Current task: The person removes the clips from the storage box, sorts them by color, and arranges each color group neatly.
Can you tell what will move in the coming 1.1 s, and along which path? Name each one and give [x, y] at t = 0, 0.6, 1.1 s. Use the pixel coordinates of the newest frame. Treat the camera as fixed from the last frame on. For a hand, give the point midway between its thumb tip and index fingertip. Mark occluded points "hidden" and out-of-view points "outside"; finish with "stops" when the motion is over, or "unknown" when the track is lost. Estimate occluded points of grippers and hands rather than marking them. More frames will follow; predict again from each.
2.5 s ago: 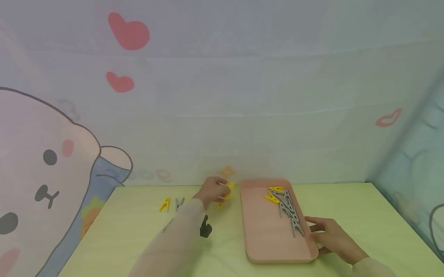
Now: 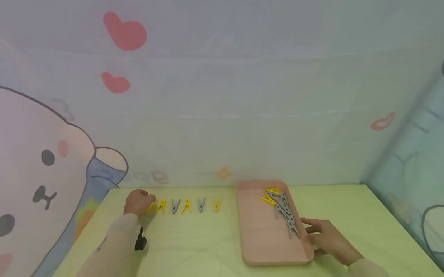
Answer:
left hand: [154, 193] [193, 184] unknown

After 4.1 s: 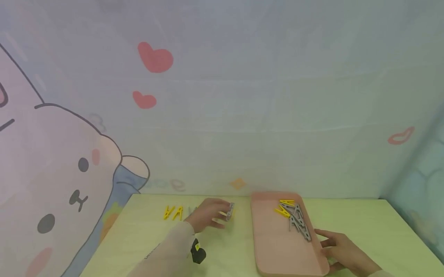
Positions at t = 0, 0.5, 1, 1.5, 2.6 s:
gray clothespin: [230, 212] [192, 213] [165, 221] [161, 224] [159, 226]
left hand: [229, 202] [193, 204] [167, 213] [162, 218] unknown

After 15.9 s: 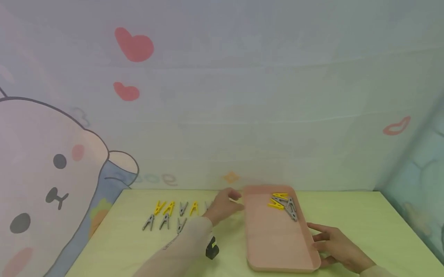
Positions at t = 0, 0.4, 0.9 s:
left hand: [240, 199] [255, 197] [268, 198]

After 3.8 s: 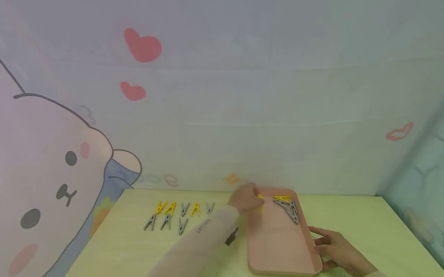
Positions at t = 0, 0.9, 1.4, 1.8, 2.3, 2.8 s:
yellow clothespin: [260, 198] [219, 210] [200, 220] [198, 226] stops
left hand: [255, 196] [215, 199] [197, 209] [197, 213] [197, 214] [198, 209]

